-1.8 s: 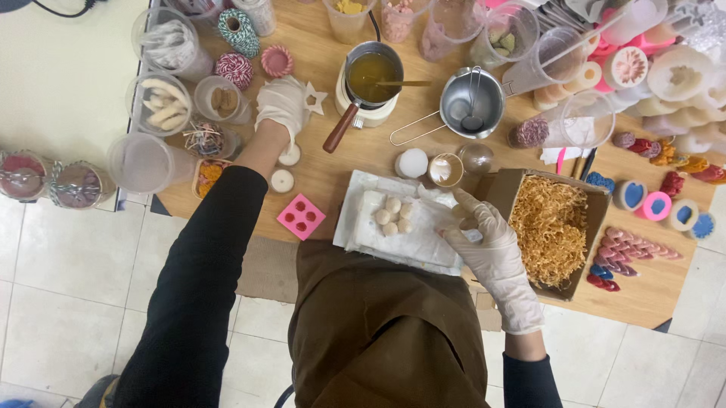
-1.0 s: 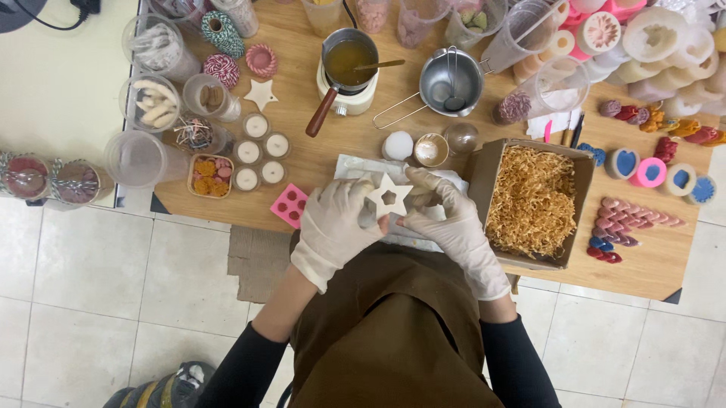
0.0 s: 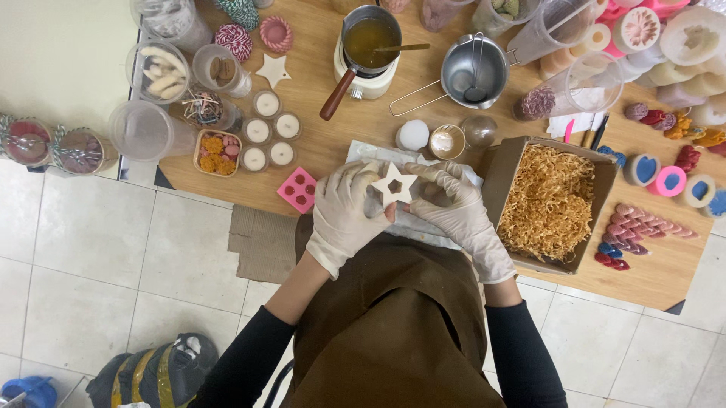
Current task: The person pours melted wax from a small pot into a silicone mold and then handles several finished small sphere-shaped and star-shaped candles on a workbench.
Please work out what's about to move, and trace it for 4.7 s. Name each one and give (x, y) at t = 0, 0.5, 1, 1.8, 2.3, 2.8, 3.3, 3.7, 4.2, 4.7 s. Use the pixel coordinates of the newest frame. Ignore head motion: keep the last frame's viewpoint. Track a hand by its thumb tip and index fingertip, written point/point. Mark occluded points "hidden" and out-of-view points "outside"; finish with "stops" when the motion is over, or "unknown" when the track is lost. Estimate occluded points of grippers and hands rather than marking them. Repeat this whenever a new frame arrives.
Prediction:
white star candle with cut-out center: (395, 186) (392, 186) (395, 183) (396, 182) (396, 182) (395, 181) (396, 178) (396, 176) (387, 169) (385, 172)
left hand: (391, 204)/(372, 172) (391, 203)/(369, 174) (391, 210)/(367, 169) (391, 208)/(370, 173) (391, 206)/(370, 171) (391, 205)/(370, 169) (391, 210)/(367, 164) (388, 202)/(369, 166) (367, 197)/(361, 160) (372, 204)/(365, 142)
right hand: (404, 211)/(408, 169) (406, 209)/(405, 169) (407, 207)/(415, 160) (409, 206)/(412, 166) (408, 205)/(413, 164) (412, 202)/(413, 163) (407, 204)/(417, 151) (415, 202)/(417, 156) (420, 225)/(431, 176) (415, 228)/(427, 180)

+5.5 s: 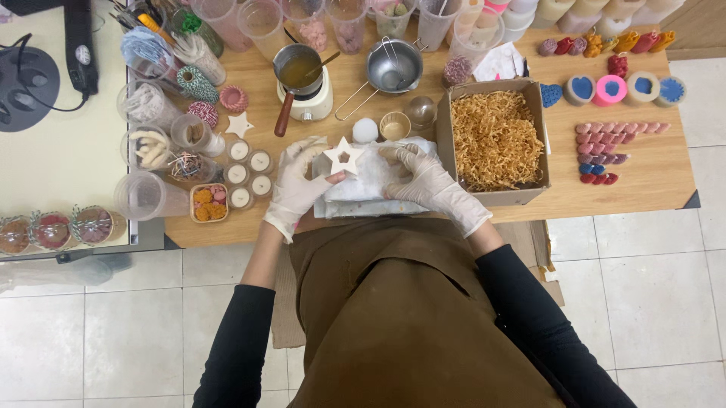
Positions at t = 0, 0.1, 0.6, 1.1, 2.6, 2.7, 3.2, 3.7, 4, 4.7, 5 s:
white star candle with cut-out center: (344, 158) (345, 157) (344, 155) (345, 160) (338, 166) (338, 165) (341, 163) (347, 149) (383, 150) (376, 139) (387, 155)
small crumpled white tissue: hidden hidden hidden hidden (355, 162) (357, 163) (361, 161) (375, 149) (410, 152) (404, 146) (409, 159)
left hand: (343, 179)/(330, 150) (344, 179)/(330, 150) (340, 189)/(320, 146) (342, 188)/(327, 155) (348, 187)/(325, 169) (348, 188)/(325, 168) (342, 186)/(323, 163) (346, 190)/(322, 155) (349, 190)/(314, 148) (346, 205)/(310, 157) (344, 183)/(317, 144)
right hand: (386, 197)/(381, 155) (386, 199)/(380, 154) (386, 194)/(380, 150) (356, 185)/(352, 129) (351, 185)/(330, 140) (351, 183)/(332, 141) (351, 180)/(336, 137) (358, 166)/(352, 119) (391, 165)/(388, 121) (383, 156)/(384, 108) (396, 167)/(394, 129)

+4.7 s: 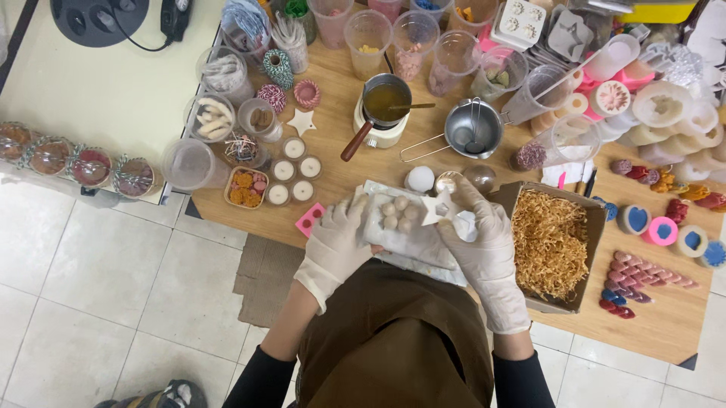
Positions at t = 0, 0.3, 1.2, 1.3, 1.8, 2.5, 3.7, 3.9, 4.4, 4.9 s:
white star candle with cut-out center: (440, 209) (439, 218) hidden hidden hidden (419, 226) stops
white star candle with cut-out center: hidden (369, 179) hidden hidden hidden hidden hidden (259, 222) stops
bunch of small white sphere candles: (399, 214) (399, 214) (374, 209) (371, 210) (361, 213) (262, 222) (266, 226) (291, 205) (313, 185) (309, 197)
left hand: (381, 251)/(364, 193) (386, 228)/(373, 180) (365, 224)/(362, 198) (364, 224)/(363, 199) (363, 225)/(361, 213) (268, 234)/(265, 218) (266, 236)/(264, 216) (266, 234)/(258, 216) (253, 228)/(236, 210) (249, 216)/(224, 203)
right hand: (439, 226)/(461, 182) (442, 232)/(456, 197) (371, 232)/(378, 185) (370, 232)/(374, 187) (367, 231)/(363, 197) (276, 224)/(267, 211) (284, 237)/(276, 219) (298, 214)/(294, 194) (313, 194)/(308, 172) (310, 206)/(307, 189)

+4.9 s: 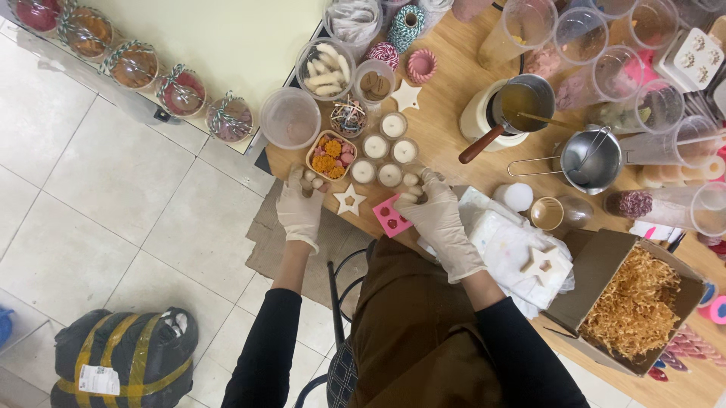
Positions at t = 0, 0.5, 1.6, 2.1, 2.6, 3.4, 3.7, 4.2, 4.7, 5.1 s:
bunch of small white sphere candles: (411, 188) (402, 204) (401, 216) (411, 220) (318, 207) (292, 164) (293, 164) (287, 160) (284, 159) (300, 165)
left hand: (326, 185)/(303, 163) (319, 178)/(303, 159) (382, 179)/(394, 178) (398, 208)/(406, 201) (316, 192)/(320, 189) (301, 175)/(293, 168) (300, 176)/(295, 175) (292, 175)/(280, 169) (280, 166)/(272, 161) (318, 182)/(305, 172)
right hand: (405, 196)/(406, 177) (395, 215)/(399, 186) (402, 225)/(406, 202) (401, 230)/(406, 201) (399, 251)/(404, 209) (403, 251)/(405, 215) (403, 252)/(407, 216) stops

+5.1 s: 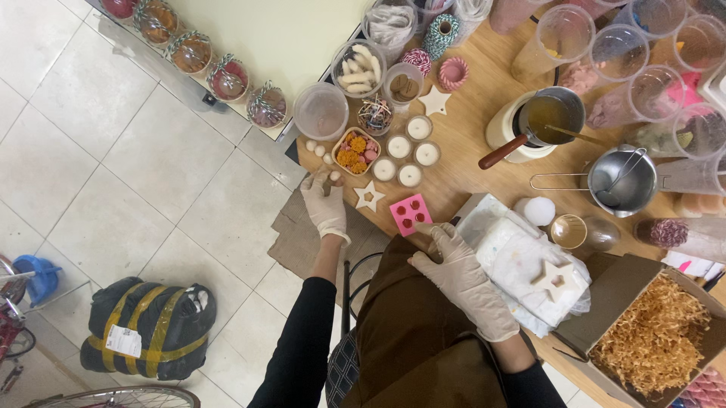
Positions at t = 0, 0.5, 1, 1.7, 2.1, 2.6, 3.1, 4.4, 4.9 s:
left hand: (340, 180)/(329, 169) (340, 174)/(317, 161) (340, 178)/(317, 159) (342, 189)/(331, 177) (349, 181)/(324, 166) (350, 180)/(328, 173) (349, 176)/(326, 166) (373, 206)/(338, 187) (360, 211)/(349, 196)
right hand: (412, 258)/(417, 225) (411, 260)/(414, 229) (409, 261)/(414, 228) (411, 264)/(418, 229) (411, 264)/(420, 228) (410, 265)/(416, 228) (411, 265)/(417, 228) (490, 294)/(501, 260) (557, 290)/(570, 271)

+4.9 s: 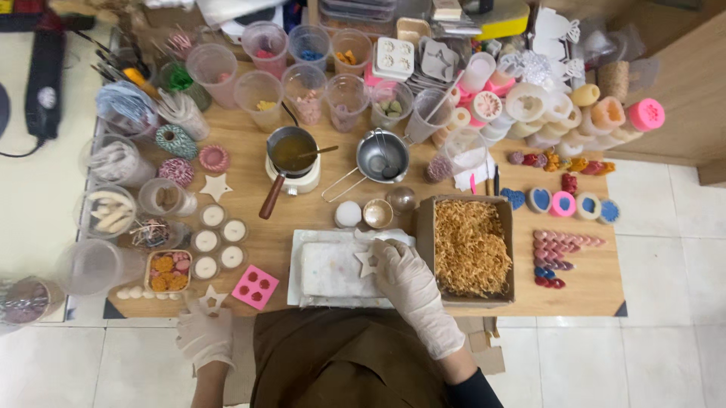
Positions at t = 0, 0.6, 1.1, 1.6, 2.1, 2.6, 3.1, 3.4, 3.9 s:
white star candle with cut-out center: (370, 262) (375, 259) (375, 255) (365, 251) (217, 208) (253, 195) (248, 200) (245, 199) (246, 194)
white star candle with cut-out center: (211, 300) (209, 251) (258, 173) (257, 178) (257, 178) (257, 178) (257, 178) (257, 177) (251, 170)
left hand: (218, 310)/(199, 304) (221, 264)/(198, 238) (258, 180)/(250, 164) (222, 187)/(212, 172) (187, 259)/(178, 244) (204, 269)/(194, 251) (212, 264)/(204, 248) (214, 262)/(205, 245) (215, 259)/(207, 242)
right hand: (381, 268)/(378, 248) (382, 275)/(381, 239) (383, 269)/(381, 236) (371, 265)/(376, 222) (218, 222)/(226, 209) (259, 203)/(264, 187) (255, 205)/(252, 184) (251, 202)/(249, 178) (247, 193)/(245, 172)

